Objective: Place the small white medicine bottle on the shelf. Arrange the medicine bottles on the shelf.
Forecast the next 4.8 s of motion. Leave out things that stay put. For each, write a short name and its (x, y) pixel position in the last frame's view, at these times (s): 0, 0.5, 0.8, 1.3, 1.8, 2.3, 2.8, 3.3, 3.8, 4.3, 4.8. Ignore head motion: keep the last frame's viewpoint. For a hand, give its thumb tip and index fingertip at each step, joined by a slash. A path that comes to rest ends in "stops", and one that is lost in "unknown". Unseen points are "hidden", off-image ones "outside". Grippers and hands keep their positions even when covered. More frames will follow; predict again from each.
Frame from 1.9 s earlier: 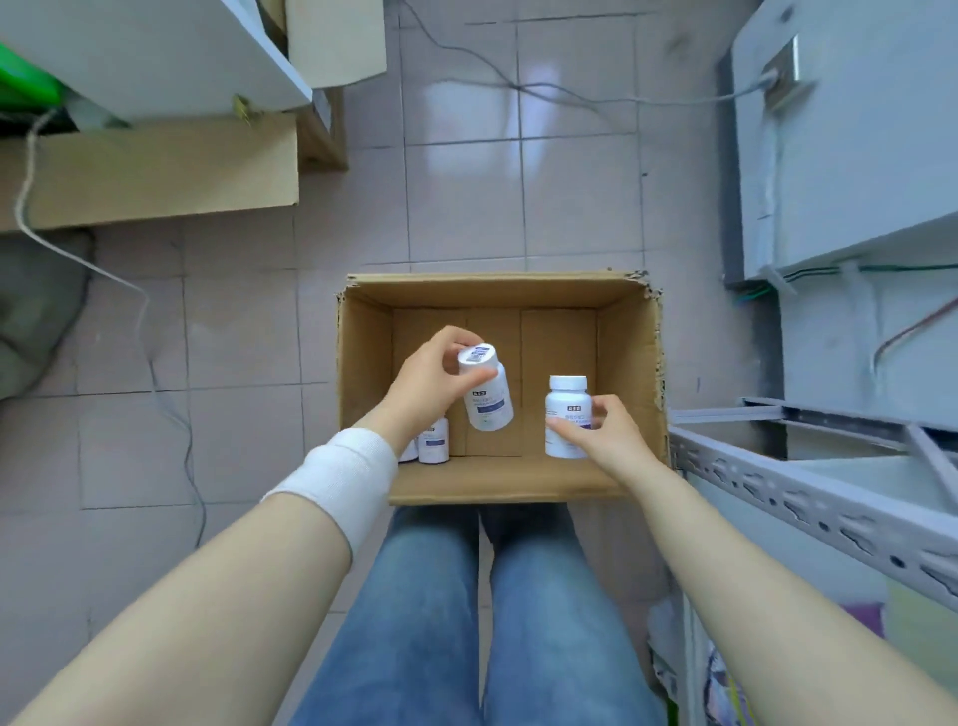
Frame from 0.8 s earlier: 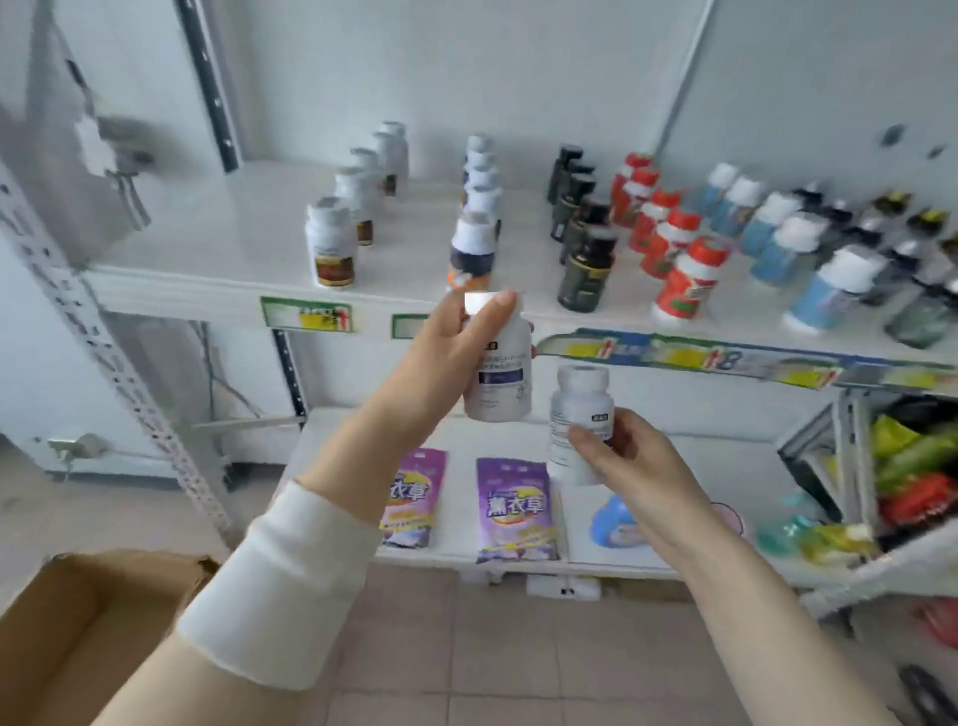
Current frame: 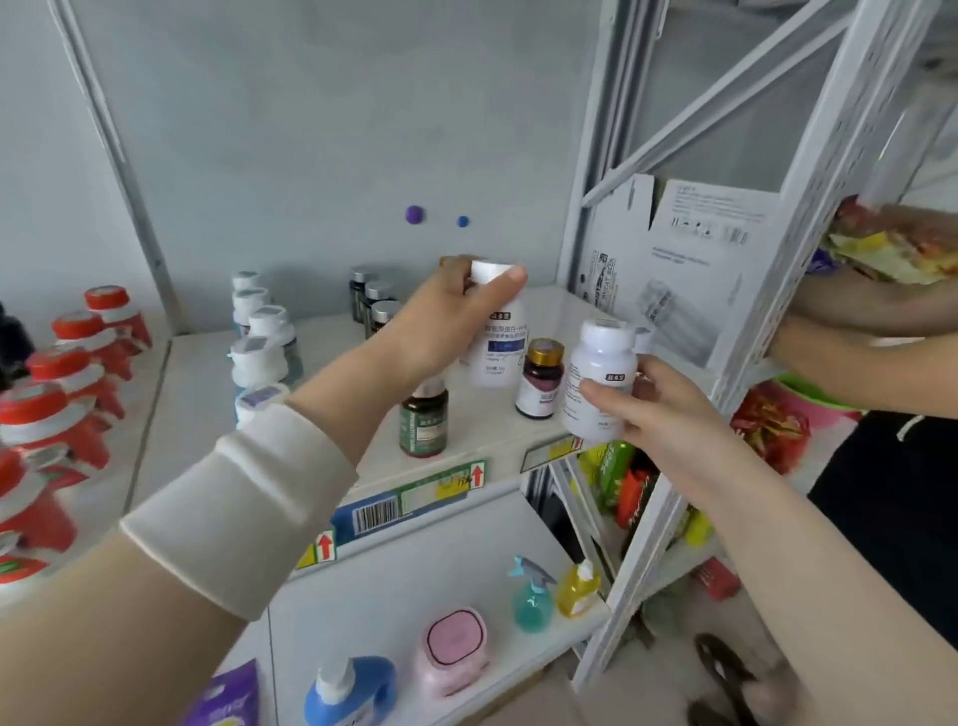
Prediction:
small white medicine bottle: (495, 326) (575, 260) (557, 266) (527, 272) (525, 274) hidden hidden hidden hidden hidden hidden
small white medicine bottle: (600, 380) (641, 279) (606, 280) (555, 288) (551, 286) (548, 293) stops
left hand: (518, 260)/(508, 278) (592, 231)/(574, 230) (570, 247)/(555, 242) (538, 263)/(526, 256) (538, 265)/(519, 254) (496, 231)/(473, 215) outside unknown
right hand: (575, 384)/(583, 357) (622, 286)/(627, 268) (590, 289)/(595, 274) (544, 298)/(547, 283) (540, 299)/(542, 281) (536, 249)/(532, 226) outside unknown

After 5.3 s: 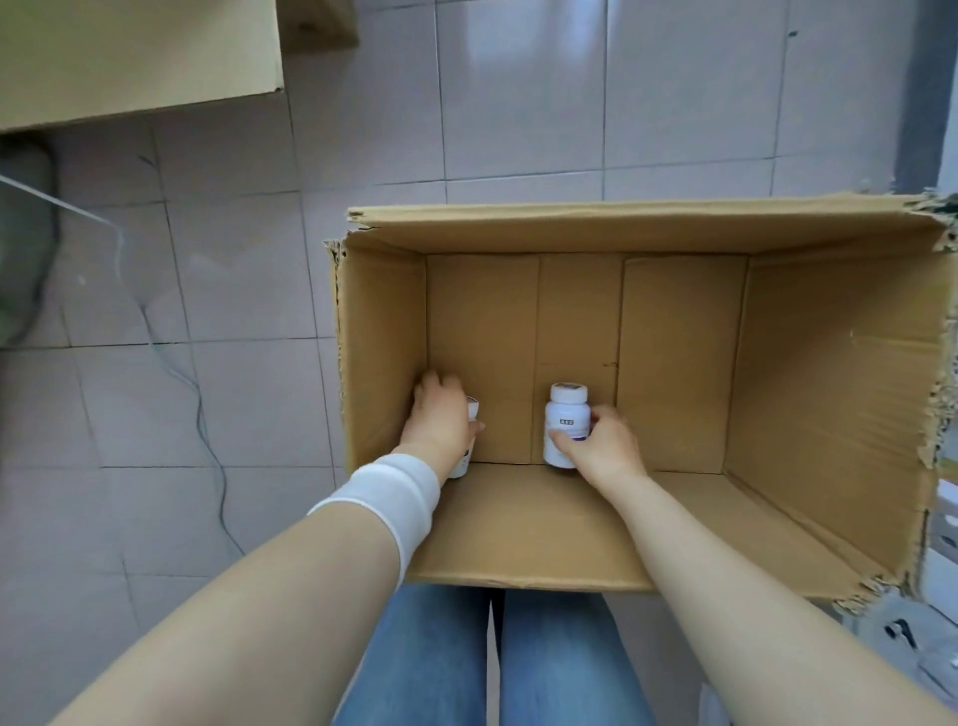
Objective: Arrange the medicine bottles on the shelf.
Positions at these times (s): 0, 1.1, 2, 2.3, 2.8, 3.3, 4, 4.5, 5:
small white medicine bottle: (464, 439) outside hidden hidden hidden hidden hidden hidden hidden
small white medicine bottle: (566, 425) outside hidden hidden hidden hidden hidden hidden hidden
left hand: (478, 414)/(456, 384) outside unknown
right hand: (548, 430)/(575, 417) outside unknown

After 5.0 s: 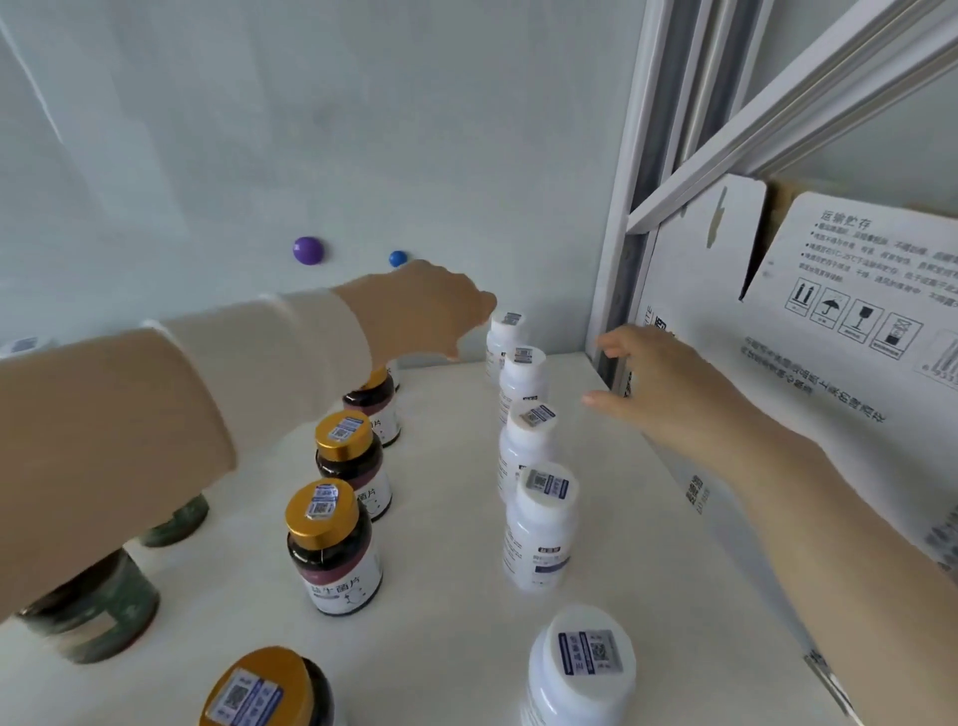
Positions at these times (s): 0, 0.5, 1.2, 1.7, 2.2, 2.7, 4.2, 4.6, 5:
left hand: (462, 344)/(476, 309) (523, 340)/(513, 307) (505, 342)/(503, 302) (384, 373)/(413, 331) (319, 485)/(353, 417) (346, 547)/(374, 471) (377, 390)/(374, 347) (379, 391)/(373, 353) (384, 394)/(378, 349)
right hand: (579, 387)/(589, 330) (515, 403)/(526, 360) (501, 400)/(513, 357) (517, 351)/(513, 286) (348, 602)/(325, 452) outside/(295, 703) (333, 486)/(339, 414) (339, 480)/(330, 421) (342, 477)/(343, 419)

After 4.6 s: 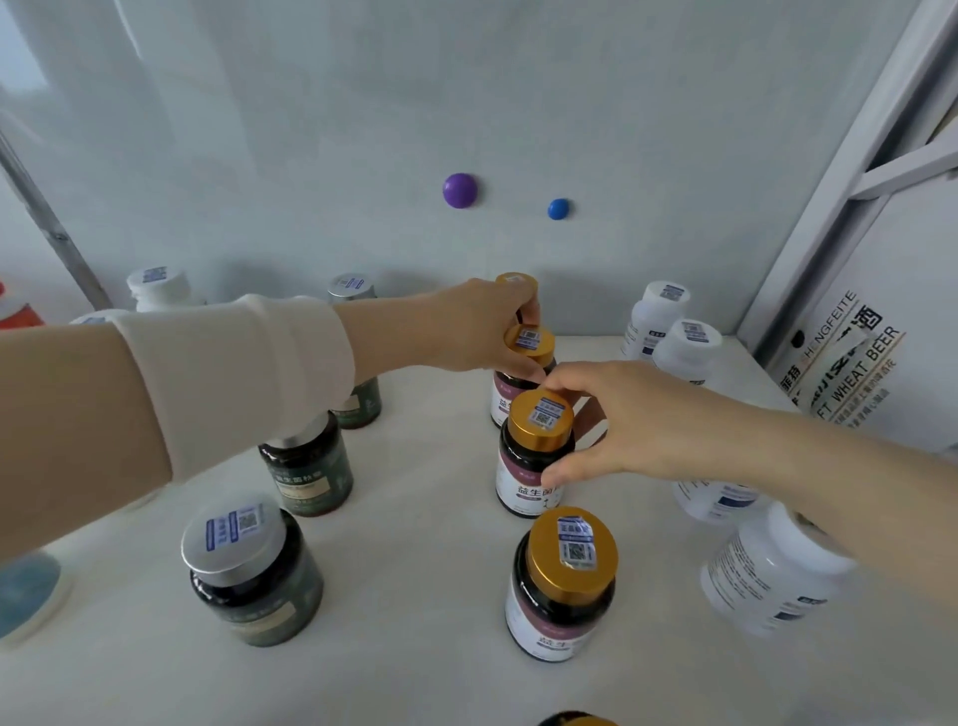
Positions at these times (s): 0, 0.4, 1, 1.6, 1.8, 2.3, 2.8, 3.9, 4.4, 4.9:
left hand: (547, 367)/(531, 320) (553, 371)/(534, 315) (272, 367)/(313, 303) (282, 428)/(304, 337) (250, 563)/(303, 462) (256, 614)/(311, 499) (189, 578)/(269, 459) (351, 373)/(361, 331) (262, 337)/(290, 285) outside/(30, 317)
right hand: (526, 473)/(504, 399) (534, 472)/(518, 397) (458, 428)/(469, 331) outside/(244, 546) outside outside unknown

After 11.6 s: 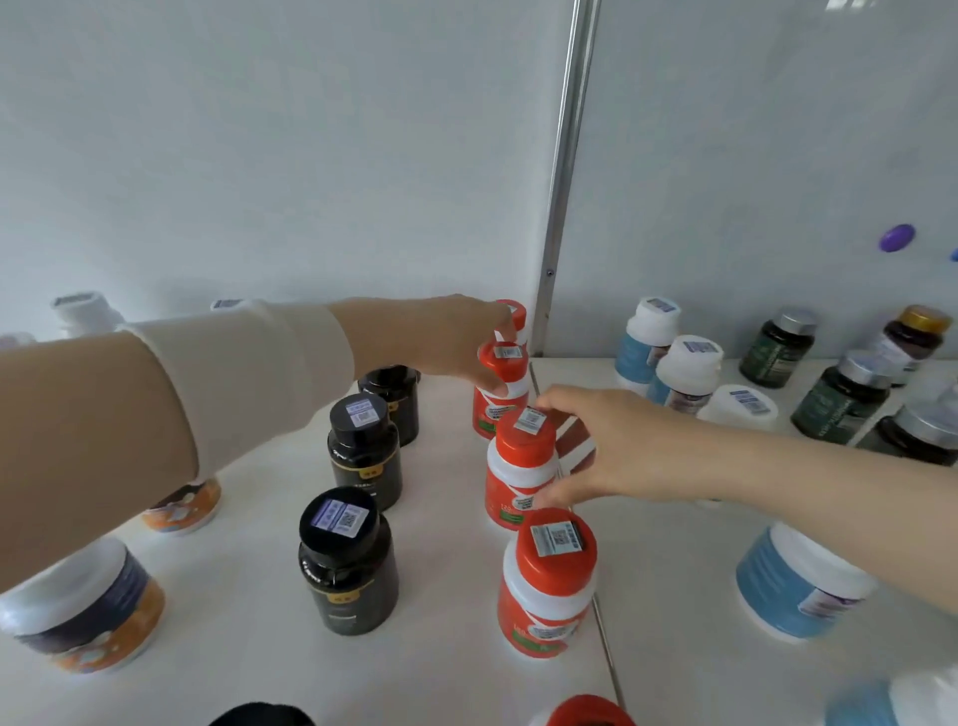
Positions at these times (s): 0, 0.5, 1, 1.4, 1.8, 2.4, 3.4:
right hand: (515, 498)/(494, 411) (511, 490)/(496, 400) (541, 477)/(540, 401) (569, 454)/(575, 362) outside/(346, 535) outside (335, 674)/(407, 423)

